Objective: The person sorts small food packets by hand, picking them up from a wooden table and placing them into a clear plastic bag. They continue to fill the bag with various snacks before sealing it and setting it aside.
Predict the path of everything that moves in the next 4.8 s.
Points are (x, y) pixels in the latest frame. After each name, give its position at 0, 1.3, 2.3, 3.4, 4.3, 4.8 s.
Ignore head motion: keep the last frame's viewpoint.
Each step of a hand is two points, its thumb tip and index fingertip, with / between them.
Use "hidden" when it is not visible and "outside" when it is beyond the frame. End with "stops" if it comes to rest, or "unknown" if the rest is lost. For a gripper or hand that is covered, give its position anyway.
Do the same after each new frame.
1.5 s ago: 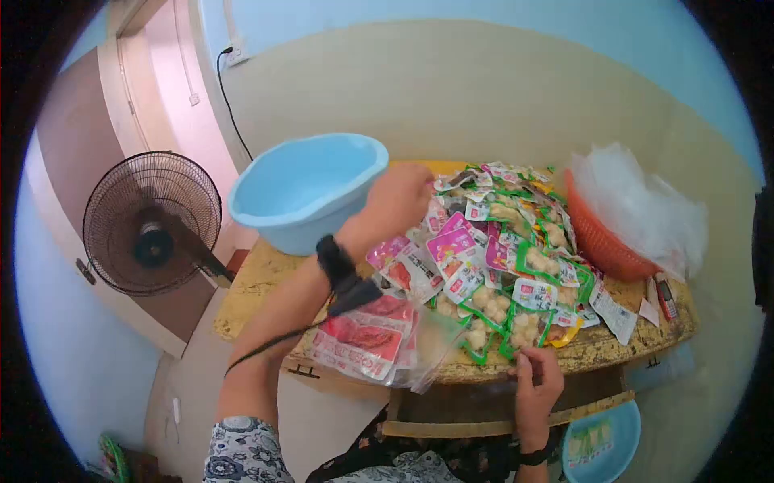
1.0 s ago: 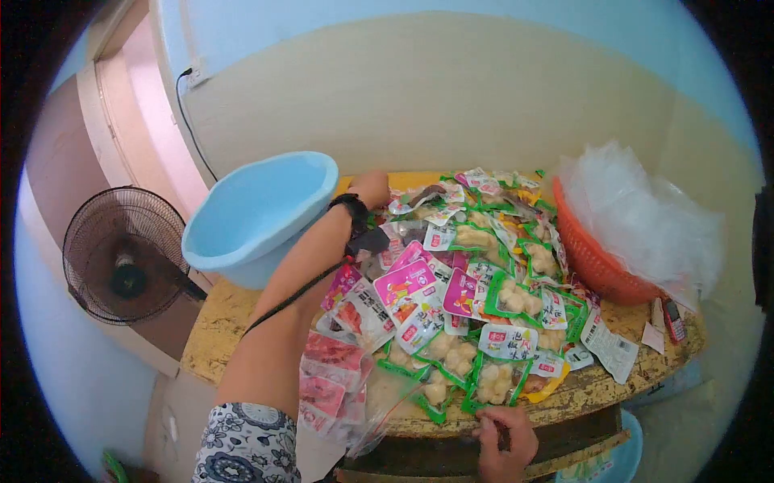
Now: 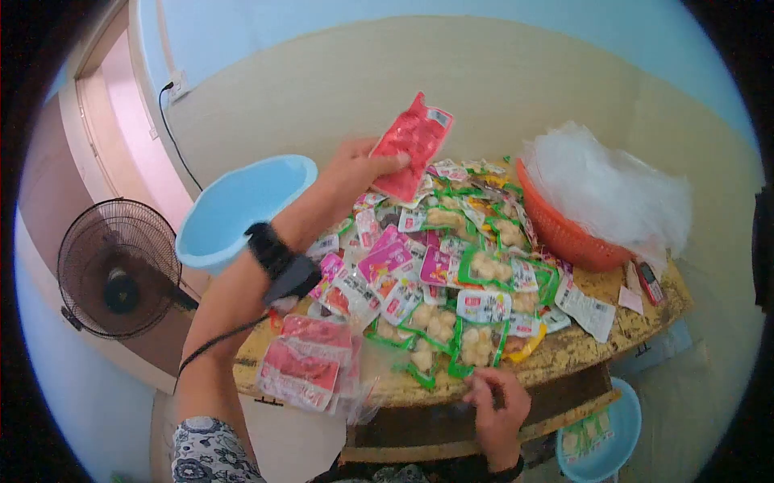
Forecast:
red snack packet: (412, 147) (382, 479) (360, 480) (364, 465) (380, 440) (423, 452)
left hand: (406, 159)/(411, 161) (381, 467)/(392, 457) (343, 451)/(358, 449) outside/(360, 455) (375, 448)/(396, 431) (371, 464)/(366, 431)
right hand: (476, 382)/(477, 375) (395, 466)/(387, 454) (372, 479)/(363, 467) (393, 449)/(400, 448) outside/(413, 470) (469, 432)/(468, 415)

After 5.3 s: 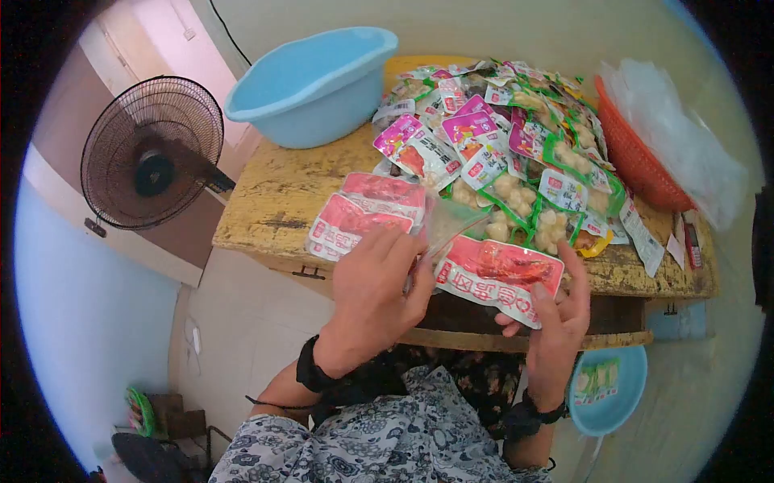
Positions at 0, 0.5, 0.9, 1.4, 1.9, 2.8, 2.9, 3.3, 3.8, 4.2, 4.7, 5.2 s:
red snack packet: (499, 278) (431, 220) (405, 213) (374, 206) (404, 205) hidden hidden hidden hidden hidden hidden hidden
clear zip bag of red packets: (385, 217) (391, 225) (390, 222) (390, 225) (405, 237) (408, 189) (396, 170) (381, 171) (384, 181) (406, 199) (418, 224) (403, 199)
left hand: (425, 261)/(422, 246) (442, 259)/(441, 246) (420, 254)/(419, 241) (430, 277)/(426, 249) (408, 202)/(418, 168) (343, 164)/(335, 152) (317, 177)/(304, 158) (353, 215)/(325, 151) (359, 226)/(348, 179) (360, 242)/(358, 191) (356, 249)/(355, 207) (327, 190)/(338, 157)
right hand: (542, 283)/(561, 243) (461, 238)/(491, 194) (448, 250)/(502, 181) (437, 212)/(484, 155) (417, 301)/(494, 235) (452, 164)/(450, 107) (419, 130)/(421, 60) (421, 129)/(414, 81) (384, 215)/(429, 131) (393, 227)/(424, 158) (399, 239)/(428, 178) (410, 190)/(417, 163)

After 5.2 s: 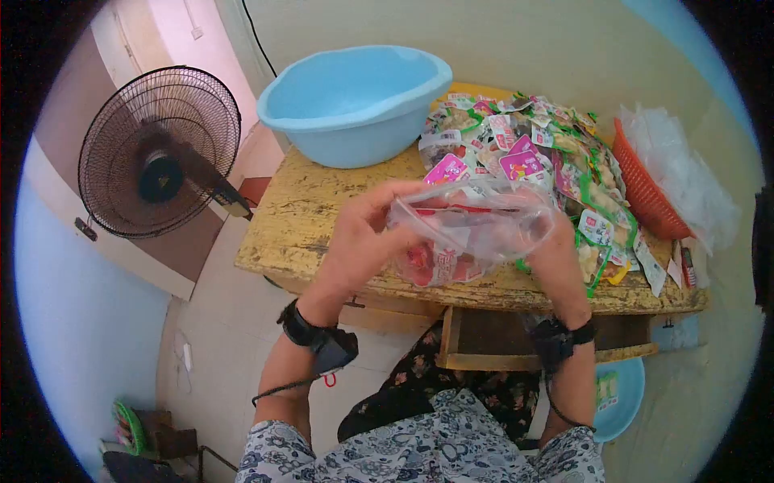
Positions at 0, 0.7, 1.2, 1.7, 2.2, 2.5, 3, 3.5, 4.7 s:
clear zip bag of red packets: (466, 232) (467, 217) (470, 198) (462, 199) (467, 203) (473, 236) (482, 210) (478, 199) (466, 210)
left hand: (434, 226)/(435, 190) (407, 143)/(413, 140) (396, 119)/(405, 116) (397, 130)/(398, 109) (450, 129)/(452, 83) (553, 159)/(555, 139) (414, 137)/(408, 128) (415, 117)/(415, 113) (457, 151)/(455, 135)
right hand: (499, 229)/(499, 203) (540, 176)/(541, 162) (554, 167)/(564, 161) (556, 160)/(561, 160) (567, 155)/(562, 154) (570, 161)/(569, 157) (576, 168)/(577, 165) (581, 159)/(576, 148) (562, 158)/(562, 154)

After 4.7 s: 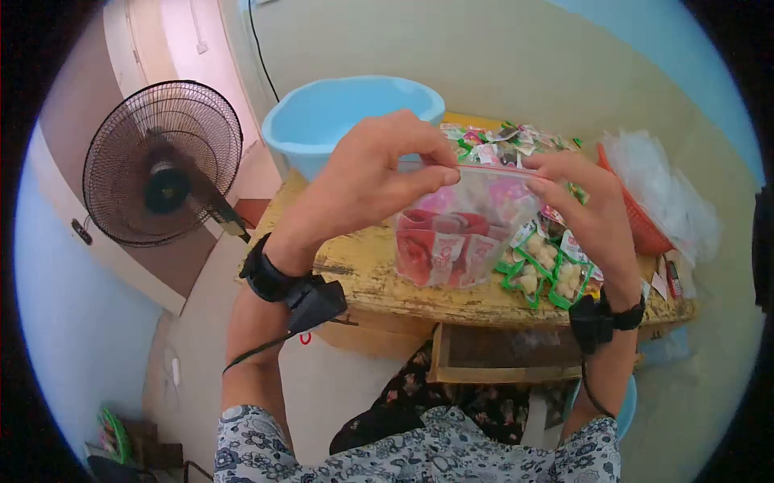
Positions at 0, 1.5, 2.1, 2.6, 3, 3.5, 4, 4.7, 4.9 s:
clear zip bag of red packets: (455, 229) (451, 248) (393, 243) (386, 249) (572, 282) (628, 409) (596, 415) (611, 407) (619, 399)
left hand: (448, 178)/(446, 164) (415, 242)/(415, 216) (407, 269)/(396, 250) (401, 271)/(395, 246) (410, 259)/(411, 223) (452, 267)/(441, 237) (445, 256)/(429, 232) (431, 265)/(425, 245) (465, 271)/(455, 246)
right hand: (539, 182)/(539, 178) (511, 216)/(508, 208) (460, 265)/(471, 242) (472, 265)/(480, 260) (637, 333)/(633, 321) (637, 421)/(632, 420) (603, 423)/(599, 423) (611, 419)/(617, 415) (629, 402)/(632, 396)

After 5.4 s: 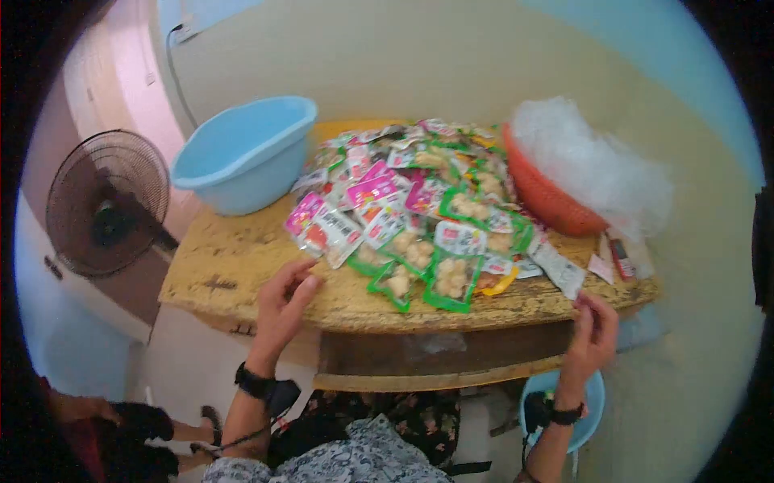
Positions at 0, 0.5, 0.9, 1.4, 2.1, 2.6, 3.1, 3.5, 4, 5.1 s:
clear zip bag: hidden hidden (507, 107) (280, 267) (217, 298) (199, 310) (236, 296) (241, 291) (239, 294) (239, 305)
pink and white snack packet: (323, 228) (323, 228) (323, 228) (323, 228) (323, 228) (323, 228) (323, 228) (315, 226) (333, 236) (322, 299)
left hand: (314, 279)/(314, 260) (310, 286)/(312, 269) (305, 290)/(309, 272) (247, 290)/(253, 267) (203, 308)/(201, 306) (230, 276)/(225, 279) (279, 284)/(279, 274) (276, 289)/(276, 277) (277, 288)/(276, 278) (292, 286)/(296, 269)
right hand: (586, 308)/(588, 296) (525, 182)/(525, 152) (509, 125)/(507, 104) (301, 343)/(283, 322) (245, 287)/(249, 253) (229, 260)/(232, 255) (322, 245)/(323, 223) (319, 245)/(326, 191) (318, 245)/(325, 251) (337, 297)/(341, 287)

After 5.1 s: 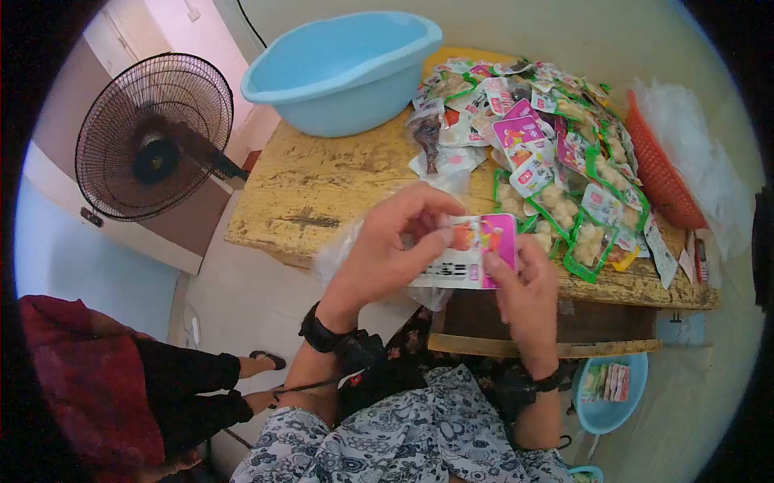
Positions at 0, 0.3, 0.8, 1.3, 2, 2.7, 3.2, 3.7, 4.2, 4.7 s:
clear zip bag: (369, 260) (401, 193) (438, 201) (425, 217) (422, 221) (419, 220) (412, 222) (429, 230) stops
pink and white snack packet: (466, 252) (485, 239) (427, 219) (409, 221) (379, 221) (379, 216) (377, 210) (355, 208) stops
left hand: (448, 238)/(454, 216) (468, 232)/(476, 214) (486, 269)/(496, 255) (409, 228)/(403, 199) (351, 239)/(331, 204) (337, 240)/(333, 232) (332, 234)/(330, 220) (465, 166)/(460, 158) (517, 142)/(506, 158) (489, 91)/(487, 109)
right hand: (491, 253)/(491, 241) (488, 250)/(494, 223) (466, 263)/(463, 246) (439, 246)/(456, 212) (436, 258)/(418, 225) (420, 249)/(417, 222) (423, 245)/(417, 224) (495, 262)/(492, 249) (496, 269)/(495, 257) (549, 274)/(552, 258)

